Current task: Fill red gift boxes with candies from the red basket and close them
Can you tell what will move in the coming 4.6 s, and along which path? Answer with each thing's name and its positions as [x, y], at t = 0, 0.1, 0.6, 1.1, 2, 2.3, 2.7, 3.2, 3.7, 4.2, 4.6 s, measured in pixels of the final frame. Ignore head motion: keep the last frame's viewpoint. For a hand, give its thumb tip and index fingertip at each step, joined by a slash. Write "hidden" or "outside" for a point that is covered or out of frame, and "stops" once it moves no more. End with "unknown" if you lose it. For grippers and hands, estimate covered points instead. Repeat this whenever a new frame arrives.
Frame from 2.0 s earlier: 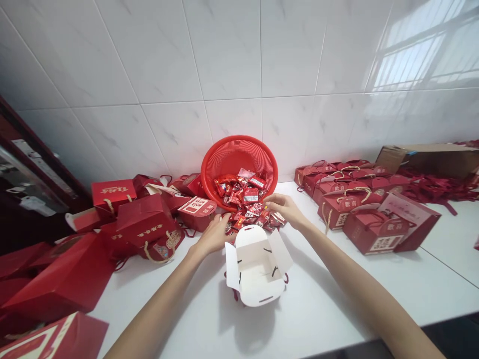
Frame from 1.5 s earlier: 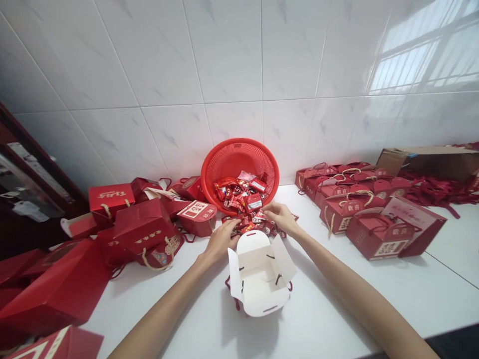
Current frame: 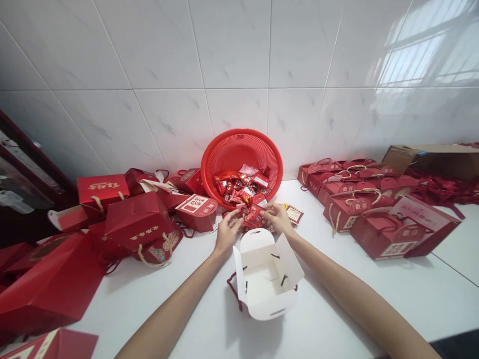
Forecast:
handful of red wrapped candies: hidden hidden [257, 209] [258, 211] [263, 207] [267, 204] [267, 205] [269, 203] [272, 202] [265, 204] [263, 207]
left hand: [245, 217]/[240, 210] [245, 218]/[240, 211] [244, 216]/[241, 216] [244, 217]/[242, 218] [236, 220]/[239, 215] [234, 223]/[233, 211] [234, 216]/[237, 215] [241, 208]/[239, 209] [251, 204]/[251, 201] [258, 204]/[256, 204] [256, 204]/[255, 203]
right hand: [257, 212]/[264, 211] [258, 210]/[265, 209] [261, 207]/[268, 206] [261, 204]/[269, 208] [258, 208]/[260, 205] [262, 206]/[264, 201] [261, 206]/[264, 202] [263, 201]/[267, 200] [264, 202]/[268, 198] [265, 197]/[262, 198] [262, 199]/[260, 203]

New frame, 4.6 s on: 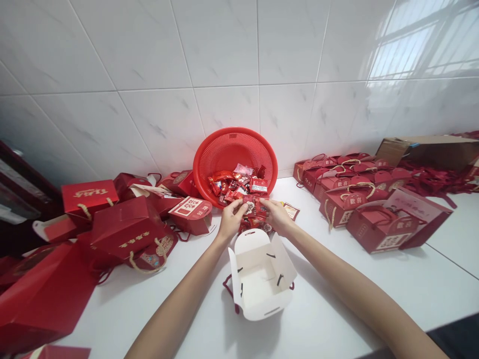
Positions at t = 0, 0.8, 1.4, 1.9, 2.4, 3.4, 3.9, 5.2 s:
red gift box with cord handles: [260, 277] [260, 277] [261, 300] [262, 305] stops
handful of red wrapped candies: [257, 206] [265, 200] [275, 196] [275, 195] [272, 198] [268, 203] [264, 204] [262, 204]
red and orange candy packet: hidden hidden hidden hidden [238, 204] [229, 205] [239, 202] [248, 205]
left hand: [250, 204]/[250, 203] [257, 209]/[256, 201] [259, 239]/[255, 247] [253, 225]/[258, 209] [243, 205]/[242, 200] [238, 203]/[235, 202] [241, 203]/[237, 195] [253, 206]/[252, 202]
right hand: [256, 199]/[255, 203] [262, 192]/[263, 194] [270, 185]/[273, 188] [270, 187]/[272, 188] [267, 189]/[270, 190] [262, 196]/[265, 196] [259, 200]/[262, 198] [261, 192]/[259, 194]

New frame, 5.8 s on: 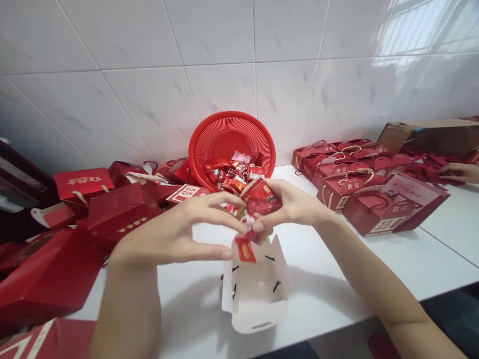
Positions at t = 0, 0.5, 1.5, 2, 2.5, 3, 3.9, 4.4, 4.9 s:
red gift box with cord handles: [255, 284] [255, 284] [250, 244] [248, 248] [252, 250] [252, 250] [245, 267] [245, 262] [245, 260]
handful of red wrapped candies: [258, 202] [250, 217] [251, 239] [251, 239] hidden hidden hidden hidden hidden
red and orange candy packet: [245, 249] [246, 312] hidden hidden hidden hidden hidden hidden hidden
left hand: [237, 242]/[250, 230] [236, 260]/[242, 258] [239, 215]/[240, 219] [238, 222]/[248, 206] [256, 231]/[252, 198] [254, 229]/[247, 214] [240, 227]/[251, 231] [244, 247]/[252, 229] [245, 247]/[251, 224]
right hand: [250, 223]/[245, 199] [248, 234]/[253, 225] [259, 219]/[248, 213] [257, 234]/[251, 226] [266, 225]/[264, 221] [264, 228]/[266, 233] [269, 255]/[266, 232] [258, 242]/[268, 232] [253, 243]/[267, 228]

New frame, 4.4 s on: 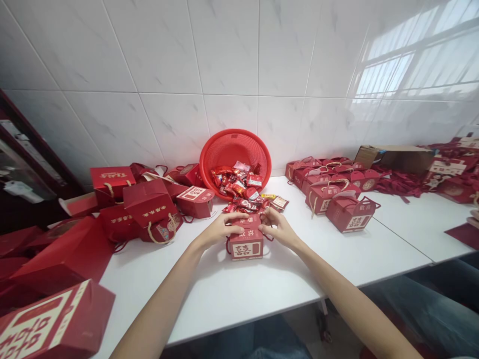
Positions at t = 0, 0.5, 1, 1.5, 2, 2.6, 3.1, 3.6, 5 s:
red gift box with cord handles: [246, 239] [247, 238] [246, 238] [246, 239] [255, 233] [245, 239] [246, 238] [254, 235] [416, 180]
left hand: [245, 230]/[251, 219] [246, 230]/[251, 215] [246, 228]/[250, 212] [232, 227]/[230, 208] [213, 213]/[220, 191] [240, 228]/[245, 194] [240, 225]/[251, 202] [249, 224]/[248, 218] [269, 241]/[273, 240]
right hand: [256, 226]/[264, 221] [253, 226]/[264, 219] [253, 225]/[261, 219] [267, 208]/[266, 208] [266, 199]/[265, 199] [237, 218]/[245, 200] [250, 216]/[243, 203] [249, 212]/[252, 199] [413, 147]/[408, 145]

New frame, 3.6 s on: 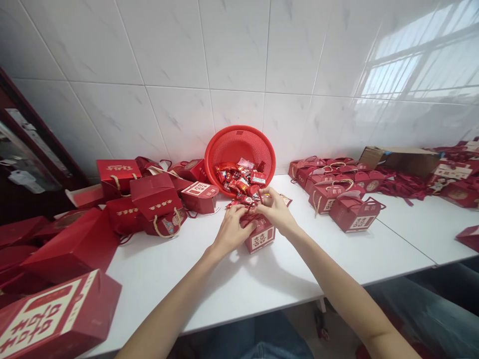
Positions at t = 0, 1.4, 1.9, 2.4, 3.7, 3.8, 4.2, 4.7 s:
red gift box with cord handles: [259, 231] [430, 181] [384, 207] [379, 205] [380, 198] stops
red gift box with cord handles: [200, 196] [200, 196] [200, 196] [200, 196] [200, 196] [200, 196] [200, 196] [223, 198]
left hand: [253, 221]/[252, 215] [273, 238]/[277, 237] [271, 238]/[275, 238] [271, 238]/[276, 240] [246, 213]/[250, 214] [231, 203]/[234, 203] [217, 206]/[223, 205] [216, 193]/[216, 187]
right hand: [255, 208]/[258, 195] [422, 149]/[416, 147] [377, 183]/[374, 181] [367, 180]/[366, 181] [299, 208]/[296, 199] [291, 206]/[286, 199] [260, 218]/[252, 213] [260, 215]/[255, 208]

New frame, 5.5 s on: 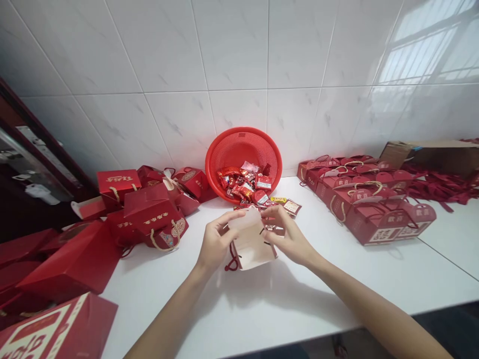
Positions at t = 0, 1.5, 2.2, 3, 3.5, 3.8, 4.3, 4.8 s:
red gift box with cord handles: [252, 242] [261, 261] stops
square brown and cream snack packet: [292, 207] [292, 207] [292, 207] [292, 207] [289, 203] [277, 196] [266, 210] [266, 210]
pink and red candy packet: hidden hidden hidden [237, 212] [238, 215] [238, 214] [225, 215] [218, 212]
left hand: [240, 232]/[247, 215] [231, 215]/[239, 217] [252, 234]/[254, 225] [245, 218]/[246, 220] [245, 219]/[244, 216] [245, 219]/[244, 216] [228, 215]/[227, 217] [225, 214]/[222, 215]
right hand: [264, 233]/[264, 218] [260, 210]/[260, 197] [269, 180]/[265, 190] [289, 199]/[284, 190] [291, 204]/[289, 199] [276, 191]/[278, 191] [275, 197]/[272, 195] [243, 218]/[238, 210]

